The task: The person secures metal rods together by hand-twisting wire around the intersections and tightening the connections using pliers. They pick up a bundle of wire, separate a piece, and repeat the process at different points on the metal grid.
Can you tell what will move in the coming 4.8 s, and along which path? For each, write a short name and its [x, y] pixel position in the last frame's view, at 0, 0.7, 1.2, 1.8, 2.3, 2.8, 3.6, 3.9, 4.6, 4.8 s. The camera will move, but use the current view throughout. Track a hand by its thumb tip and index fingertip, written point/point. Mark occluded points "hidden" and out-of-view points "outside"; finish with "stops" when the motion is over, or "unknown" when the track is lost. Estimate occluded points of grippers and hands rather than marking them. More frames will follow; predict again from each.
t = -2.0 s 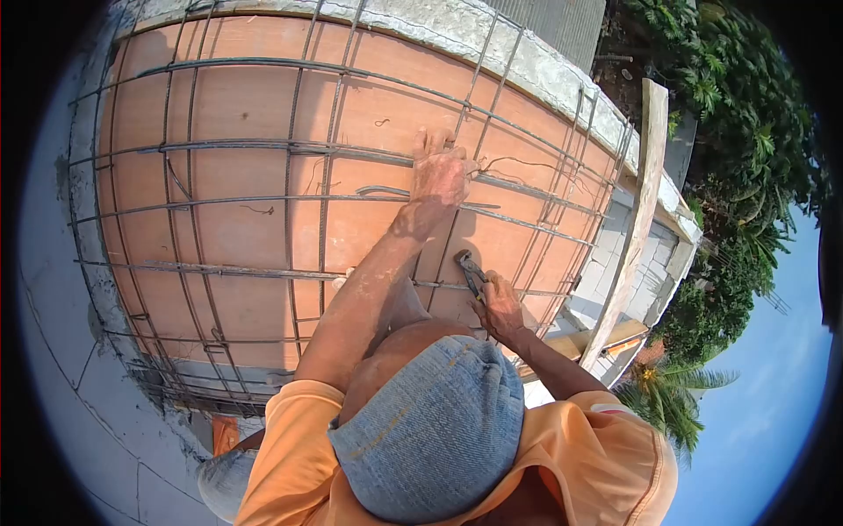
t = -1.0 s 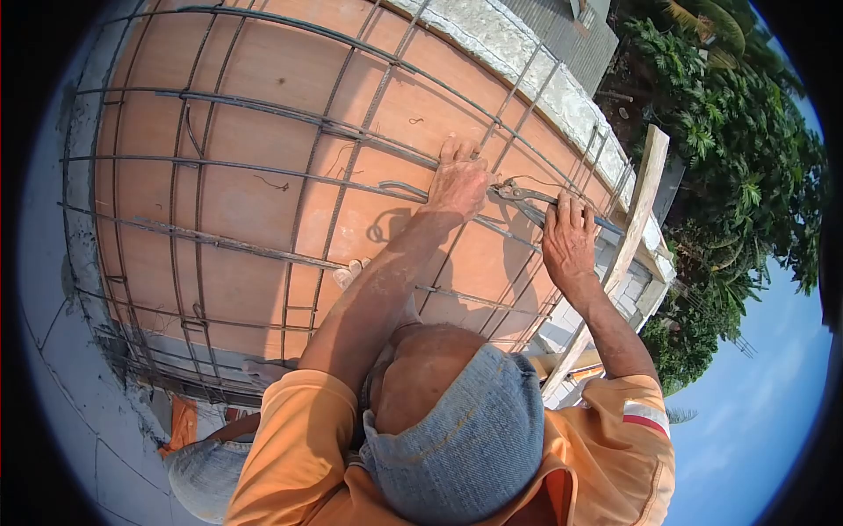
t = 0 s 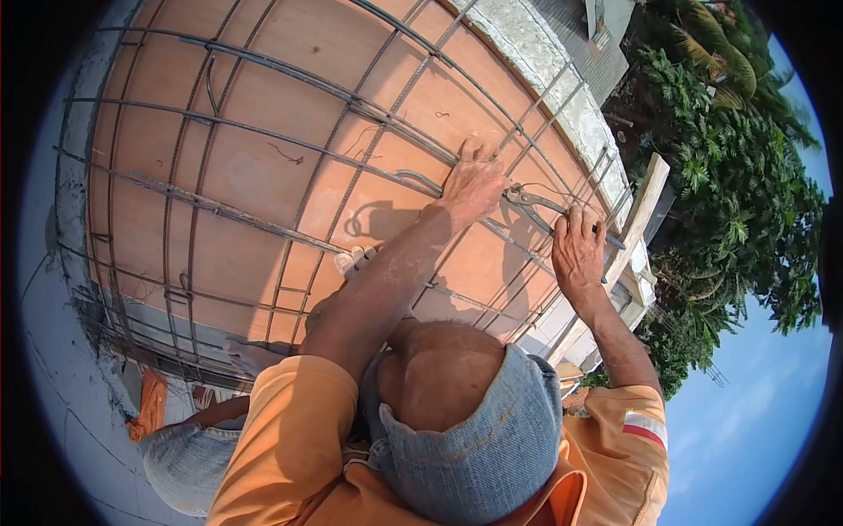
pliers with blue and yellow handles: [543, 212] [534, 244] [536, 245] [529, 250] [529, 254] [530, 256] [532, 254] [521, 255] [533, 252] [539, 250]
left hand: [488, 186]/[496, 185] [505, 191]/[511, 183] [532, 199]/[520, 216] [539, 205]/[540, 212] [532, 206]/[527, 217] stops
right hand: [565, 232]/[566, 220] [543, 258]/[541, 251] [545, 256]/[537, 246] [547, 269]/[563, 254] [528, 296]/[525, 289] [511, 294]/[553, 264] [531, 289]/[544, 282] [534, 281]/[503, 287] [538, 277]/[522, 286] [536, 272]/[535, 270]

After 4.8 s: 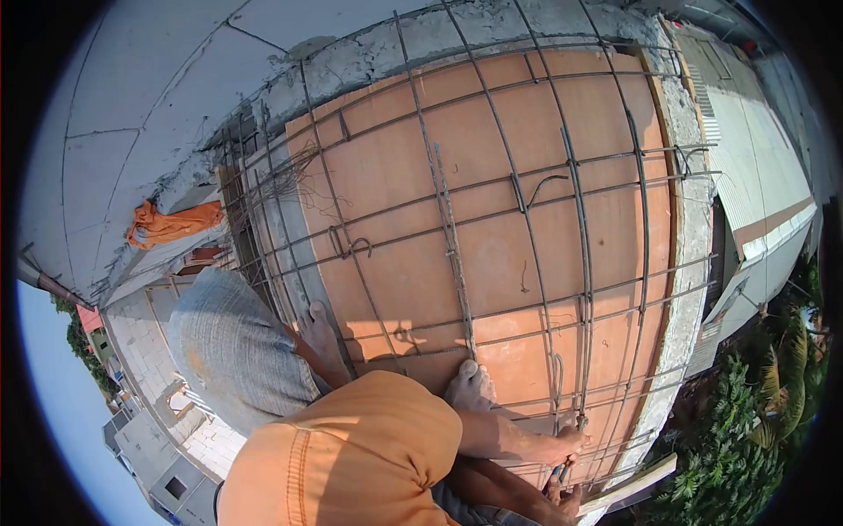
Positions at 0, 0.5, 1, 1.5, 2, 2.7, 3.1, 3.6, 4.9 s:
pliers with blue and yellow handles: [568, 463] [571, 454] [572, 457] [571, 454] [566, 457] [559, 465] [561, 457] [561, 460] [570, 390]
left hand: [594, 434]/[582, 440] [592, 439]/[580, 449] [590, 439]/[579, 448] [593, 435]/[584, 441] [588, 431]/[580, 435] [595, 433]/[580, 444] [592, 435]/[582, 445] [598, 436]/[585, 445] [610, 355]/[596, 362]
right hand: [555, 474]/[551, 472] [554, 471]/[561, 470] [544, 477]/[556, 477] [541, 480]/[554, 477] [553, 475]/[534, 465] [564, 476]/[544, 478] [549, 479]/[529, 473] [550, 476]/[548, 479] [547, 417]/[548, 397]

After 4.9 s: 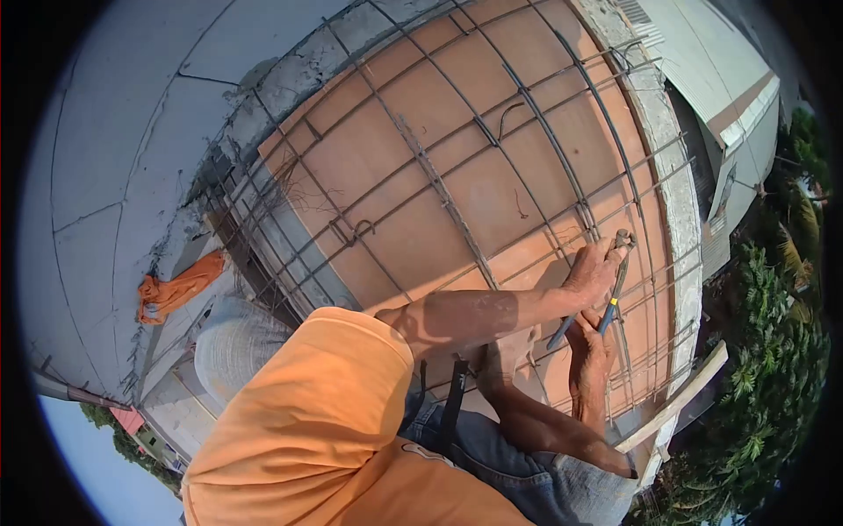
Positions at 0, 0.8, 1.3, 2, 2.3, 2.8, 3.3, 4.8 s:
pliers with blue and yellow handles: [599, 296] [596, 217] stops
bundle of thin tie wires: [261, 204] [261, 204] [261, 204] [261, 204] [261, 204] [261, 204] [259, 207] [242, 229]
long steel rebar rod: [356, 234] [356, 234] [355, 233] [390, 220] [381, 220] [359, 223] [340, 184] [350, 237]
left hand: [622, 246]/[612, 258] [209, 114]/[222, 119] [271, 124]/[271, 137] [298, 105]/[301, 114] [292, 101]/[290, 113] [289, 107]/[288, 116] [293, 107]/[290, 113] [208, 352]/[218, 347]
right hand: [588, 323]/[581, 306] [616, 261]/[605, 263] [536, 267]/[541, 250] [388, 260]/[390, 249] [380, 256]/[385, 253] [328, 230]/[329, 211] [276, 199]/[270, 188] [258, 208]/[251, 202]

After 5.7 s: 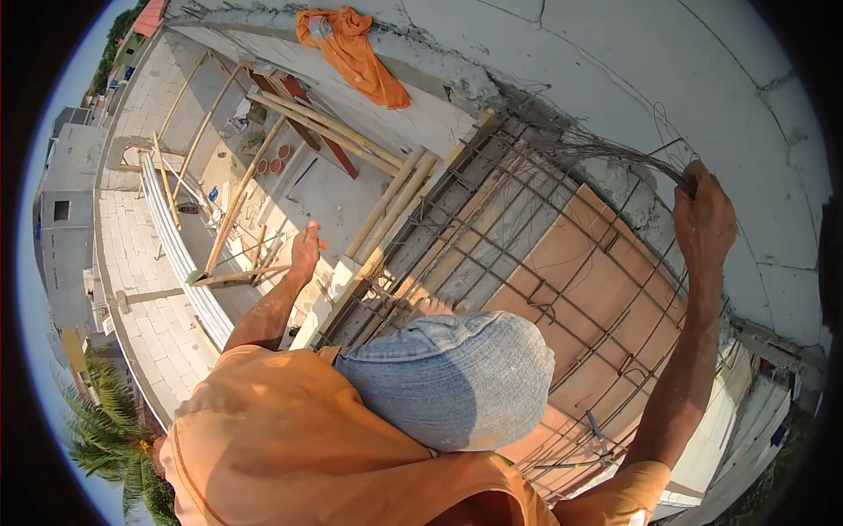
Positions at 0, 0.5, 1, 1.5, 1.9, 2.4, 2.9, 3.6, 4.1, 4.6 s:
bundle of thin tie wires: [626, 154] [712, 205] [660, 314] [592, 247] [630, 255] [533, 201] [457, 160] [403, 218] [348, 244] [362, 196]
left hand: [313, 220]/[320, 225] [431, 232]/[431, 217] [453, 249]/[448, 257] [461, 118]/[465, 116] [519, 209]/[517, 230] [410, 157]/[402, 193] [353, 126]/[352, 137] [320, 174]/[314, 186] [236, 215]/[236, 231] [356, 139]/[356, 96]
right hand: [689, 188]/[694, 178] [758, 274]/[760, 280] [718, 371]/[723, 373] [651, 275]/[654, 275] [702, 276]/[710, 279] [623, 225]/[625, 228] [530, 180]/[537, 171] [465, 227]/[464, 211] [410, 245]/[408, 230] [419, 207]/[416, 185]

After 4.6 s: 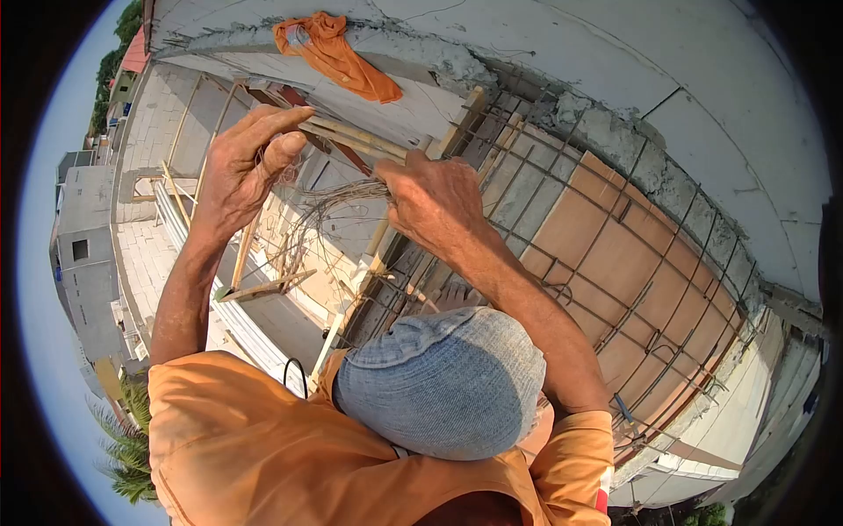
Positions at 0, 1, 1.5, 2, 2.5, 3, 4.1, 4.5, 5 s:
bundle of thin tie wires: [342, 196] [130, 197] [80, 165] [98, 150] [115, 140] [223, 159] [286, 153] [221, 133] [184, 155]
single strand of tie wire: hidden hidden hidden hidden [439, 173] [455, 214] [539, 153] [601, 213] [576, 217]
left hand: [303, 143]/[304, 100] [137, 182]/[134, 187] unknown
right hand: [398, 199]/[389, 177] [547, 141]/[554, 106] [561, 255]/[557, 237] [352, 266]/[354, 248] [475, 138]/[449, 147] [472, 205]/[479, 204] [583, 168]/[579, 155] [609, 203]/[609, 209] [595, 224]/[600, 224]

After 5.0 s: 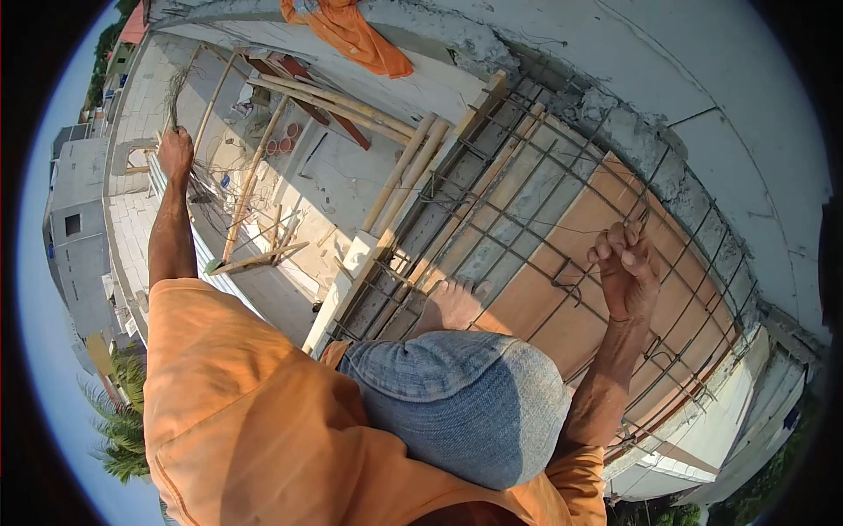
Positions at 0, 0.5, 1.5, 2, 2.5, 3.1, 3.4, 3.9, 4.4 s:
bundle of thin tie wires: [175, 129] [120, 204] [117, 106] [137, 129] [132, 210] [134, 193] hidden hidden hidden
single strand of tie wire: [609, 230] [667, 256] [425, 104] [467, 70] [685, 261] [745, 262] [748, 249] [741, 246] [794, 258]
left hand: [180, 124]/[179, 130] [109, 187]/[111, 198] [118, 75]/[126, 78] [146, 104]/[153, 109] [130, 199]/[136, 203] [131, 174]/[131, 192] [207, 120]/[174, 131] [152, 106]/[167, 90] [301, 51]/[336, 54]
right hand: [628, 242]/[631, 240] [705, 260]/[690, 260] [463, 92]/[440, 105] [525, 71]/[511, 66] [739, 258]/[741, 247] [749, 254]/[746, 233] [744, 248]/[739, 231] [734, 253]/[730, 236] unknown

